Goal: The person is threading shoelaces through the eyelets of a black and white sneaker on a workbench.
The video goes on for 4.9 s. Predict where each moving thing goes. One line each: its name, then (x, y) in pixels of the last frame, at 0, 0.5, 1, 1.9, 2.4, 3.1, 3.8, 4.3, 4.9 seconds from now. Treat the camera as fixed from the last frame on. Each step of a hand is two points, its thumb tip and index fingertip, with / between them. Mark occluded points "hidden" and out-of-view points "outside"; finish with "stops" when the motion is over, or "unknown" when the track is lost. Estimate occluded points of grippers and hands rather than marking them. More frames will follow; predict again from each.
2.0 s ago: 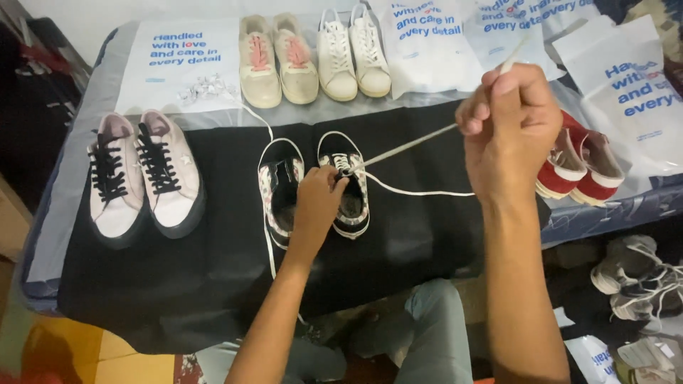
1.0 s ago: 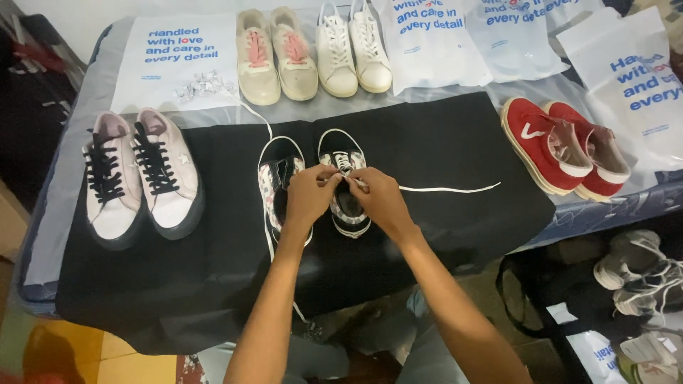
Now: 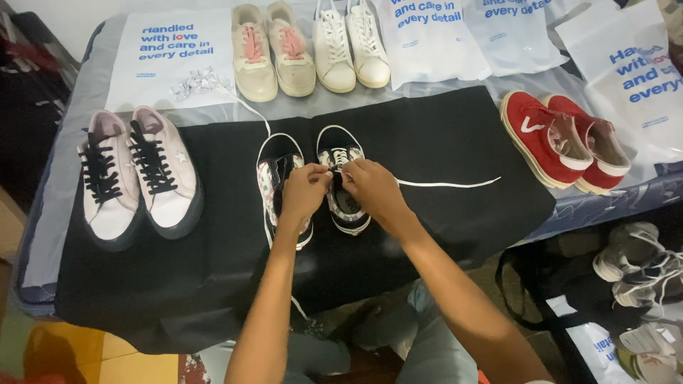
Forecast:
white shoelace: (338, 167) (338, 166) (337, 167) (336, 165) (337, 164) (329, 165) (325, 171) (326, 172) (343, 167)
left hand: (330, 174)/(328, 169) (329, 174)/(330, 167) (326, 174)/(325, 169) (331, 174)/(330, 168) (328, 168)/(332, 167) (240, 154)/(247, 154) (71, 199)/(69, 195) (77, 214)/(84, 211) (259, 190)/(262, 195)
right hand: (344, 179)/(344, 173) (343, 173)/(344, 171) (342, 175)/(344, 171) (343, 170)/(343, 169) (340, 173)/(341, 170) (344, 168)/(347, 169) (345, 171)/(347, 167) (347, 171)/(346, 166) (363, 170)/(363, 176)

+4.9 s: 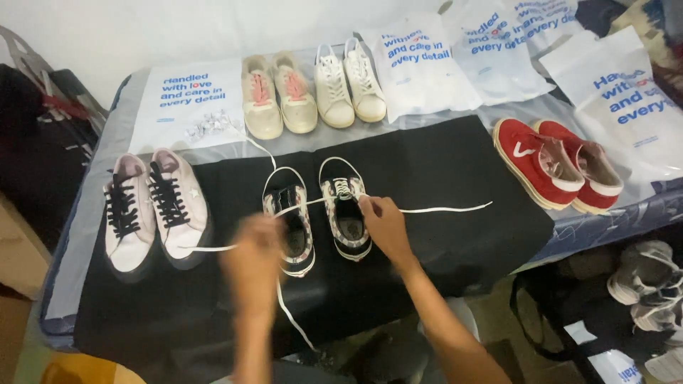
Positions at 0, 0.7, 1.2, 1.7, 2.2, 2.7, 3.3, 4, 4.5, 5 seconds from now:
white shoelace: (341, 194) (344, 187) (344, 180) (346, 174) (348, 159) (349, 155) (346, 161) (354, 164) (342, 138) (338, 162)
left hand: (263, 218)/(266, 222) (326, 181)/(335, 181) (326, 129)/(338, 131) (324, 79)/(336, 84) (332, 55)/(337, 46) (348, 75)/(360, 74) (331, 73)/(338, 78) (345, 87)/(359, 101) (261, 93)/(277, 61) (281, 125)/(295, 111)
right hand: (360, 196)/(362, 202) (361, 174)/(350, 179) (362, 123)/(350, 130) (365, 79)/(346, 89) (364, 61)/(341, 64) (352, 75)/(348, 63) (346, 86)/(340, 74) (360, 71)/(373, 93) (412, 75)/(396, 63) (402, 106)/(400, 117)

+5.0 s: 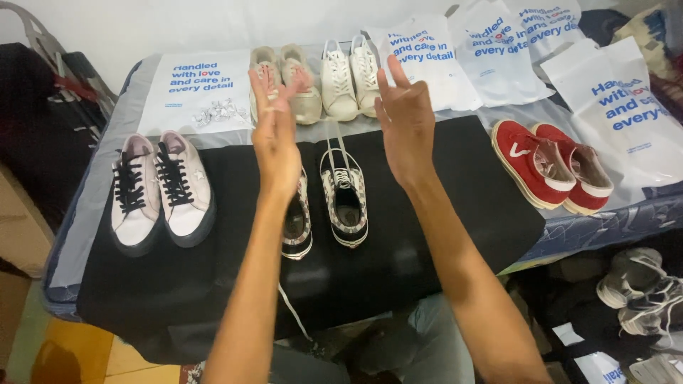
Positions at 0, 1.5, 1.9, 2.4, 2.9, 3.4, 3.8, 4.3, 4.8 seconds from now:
white shoelace: (338, 144) (342, 179) (343, 181) (341, 181) (340, 179) (345, 177) (343, 176) stops
left hand: (287, 107)/(300, 95) (269, 210)/(266, 206) (268, 211)/(265, 208) (315, 202)/(312, 196) (335, 187)/(331, 189) (332, 161)/(344, 167) (325, 168)/(335, 171) (327, 170)/(334, 166) (328, 170)/(331, 160)
right hand: (400, 94)/(398, 105) (425, 179)/(425, 175) (420, 184)/(423, 179) (376, 193)/(373, 183) (356, 184)/(354, 179) (355, 177)/(358, 188) (358, 156)/(350, 171) (355, 157)/(344, 154) (354, 161)/(345, 149)

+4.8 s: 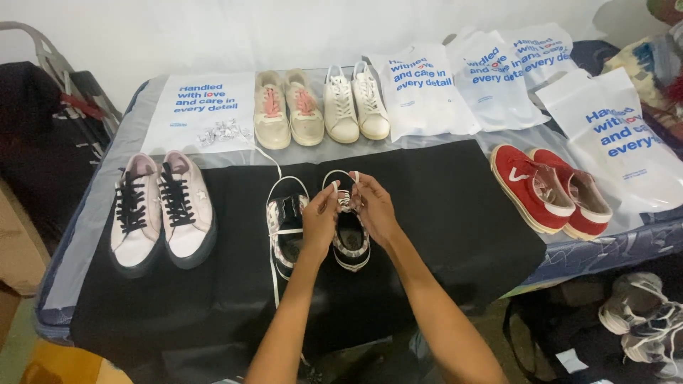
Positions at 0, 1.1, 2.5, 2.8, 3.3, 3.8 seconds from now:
left hand: (333, 192)/(336, 183) (335, 195)/(336, 193) (346, 208)/(346, 201) (345, 199)/(343, 196) (323, 206)/(329, 196) (328, 216)/(338, 202)
right hand: (358, 185)/(350, 172) (357, 189)/(354, 184) (345, 190)/(346, 192) (348, 187)/(347, 195) (362, 180)/(368, 193) (360, 177)/(355, 182)

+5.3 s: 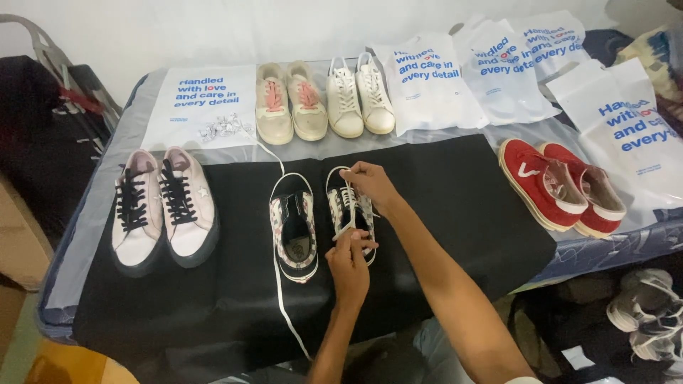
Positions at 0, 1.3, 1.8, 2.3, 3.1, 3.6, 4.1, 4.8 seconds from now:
white shoelace: (350, 209) (355, 195) (352, 192) (351, 191) (351, 191) (351, 191) (351, 191) (357, 204)
left hand: (355, 234)/(368, 236) (346, 168)/(352, 169) (327, 175)/(329, 164) (333, 171)/(336, 150) (279, 203)/(271, 195) (278, 199)/(271, 194) (275, 201)/(270, 195) (275, 205)/(270, 194)
right hand: (343, 171)/(349, 180) (370, 200)/(369, 199) (370, 201)/(362, 195) (368, 187)/(356, 179) (446, 192)/(459, 183) (418, 178)/(425, 178) (349, 247)/(336, 223) (355, 259)/(363, 243)

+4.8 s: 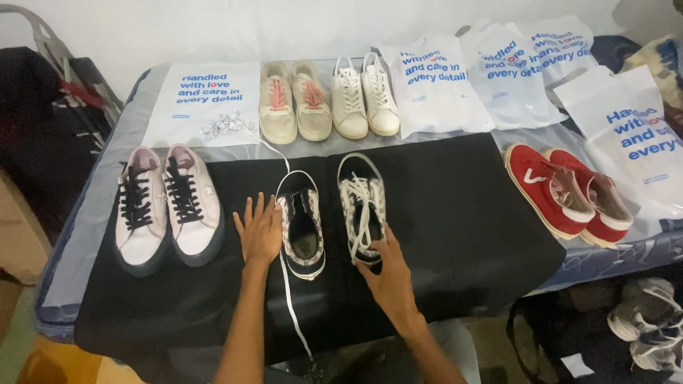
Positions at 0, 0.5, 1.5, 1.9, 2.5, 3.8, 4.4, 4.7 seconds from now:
black and white checkered sneaker: (363, 211) (360, 255) (375, 252) (370, 215) stops
white shoelace: (361, 208) (365, 245) (376, 236) (371, 200) stops
left hand: (277, 208)/(273, 196) (283, 185)/(322, 179) (369, 307)/(357, 285) (363, 271)/(360, 261) (302, 304)/(304, 301) (213, 142)/(212, 139) (228, 135)/(233, 131) (231, 138)/(231, 126)
right hand: (358, 264)/(367, 248) (400, 320)/(417, 306) (396, 210)/(378, 184) (374, 217)/(376, 193) (379, 211)/(382, 195) (391, 202)/(383, 191) stops

